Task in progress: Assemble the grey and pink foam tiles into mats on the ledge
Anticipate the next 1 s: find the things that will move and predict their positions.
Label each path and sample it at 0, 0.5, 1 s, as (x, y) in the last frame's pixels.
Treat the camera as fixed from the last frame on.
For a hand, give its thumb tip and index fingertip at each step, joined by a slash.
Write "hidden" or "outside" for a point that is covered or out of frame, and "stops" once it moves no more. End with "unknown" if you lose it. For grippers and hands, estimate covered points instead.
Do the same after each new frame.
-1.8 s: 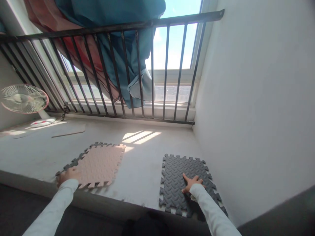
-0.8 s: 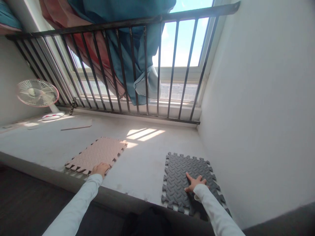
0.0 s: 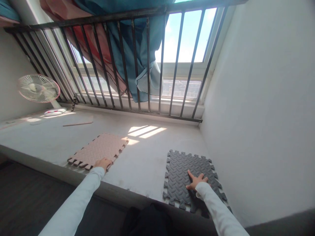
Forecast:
left hand: (104, 166)/(110, 165) (108, 166)/(112, 167) (125, 174)/(131, 171)

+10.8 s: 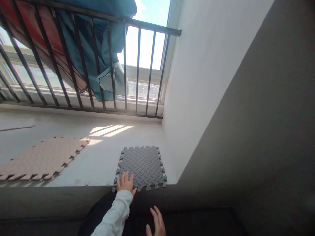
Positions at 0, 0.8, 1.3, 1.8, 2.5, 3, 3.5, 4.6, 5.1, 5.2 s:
grey foam tile: (141, 166) (141, 166) (141, 166) (142, 166) (143, 165) (145, 163) (148, 161) stops
left hand: (134, 189)/(133, 175) (130, 193)/(125, 182) (130, 193)/(125, 182) (130, 193)/(126, 182) (132, 189)/(128, 179) (132, 187)/(130, 178) (134, 184)/(132, 176) (135, 185)/(135, 178) (134, 184)/(135, 177) (130, 179)/(130, 173)
right hand: (150, 221)/(150, 208) (145, 189)/(150, 176) (145, 188)/(150, 175) (145, 188)/(150, 175) (147, 185)/(153, 174) (149, 183)/(154, 173) (151, 181)/(157, 171) (155, 177)/(160, 169) (155, 178)/(157, 166) (155, 178)/(155, 167)

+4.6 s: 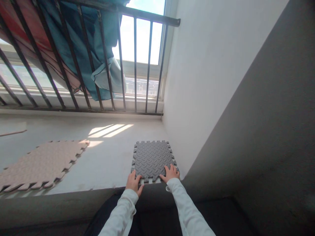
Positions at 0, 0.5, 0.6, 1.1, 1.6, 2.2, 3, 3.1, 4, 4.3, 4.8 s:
pink foam tile: (43, 165) (43, 165) (43, 165) (40, 165) (68, 162) (97, 159) (109, 162) stops
left hand: (140, 184)/(140, 178) (140, 183)/(140, 177) (135, 180)/(135, 173) (56, 184)/(64, 175) unknown
right hand: (161, 175)/(165, 167) (160, 176)/(162, 164) (160, 176)/(160, 165) stops

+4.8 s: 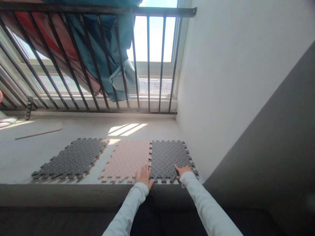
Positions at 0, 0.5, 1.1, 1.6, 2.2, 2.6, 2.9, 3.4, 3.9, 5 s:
left hand: (152, 179)/(150, 168) (151, 170)/(149, 162) (151, 170)/(150, 163) (152, 164)/(150, 157) (154, 159)/(151, 155) (154, 156)/(152, 151) (154, 157)/(152, 151) (153, 151)/(151, 146) (154, 150)/(151, 146) (144, 153)/(143, 148)

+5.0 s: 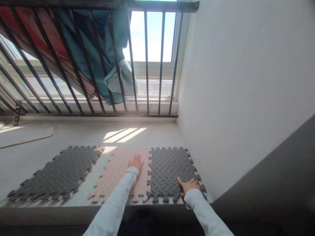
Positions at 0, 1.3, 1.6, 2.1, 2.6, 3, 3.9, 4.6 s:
grey foam tile: (59, 172) (56, 174) (59, 172) (126, 152) (169, 151) (169, 152) (168, 137) (166, 137)
left hand: (142, 162)/(141, 156) (74, 192)/(75, 190) (74, 189)/(76, 187) (145, 148)/(145, 148) (180, 173)/(182, 162) (158, 172)/(152, 159) (160, 151)/(155, 145) (166, 174)/(158, 158)
right hand: (182, 197)/(178, 177) (180, 191)/(178, 176) (179, 193)/(177, 176) (178, 193)/(177, 177) (177, 191)/(180, 179) (178, 192)/(178, 178) (177, 196)/(178, 182) (181, 168)/(182, 158)

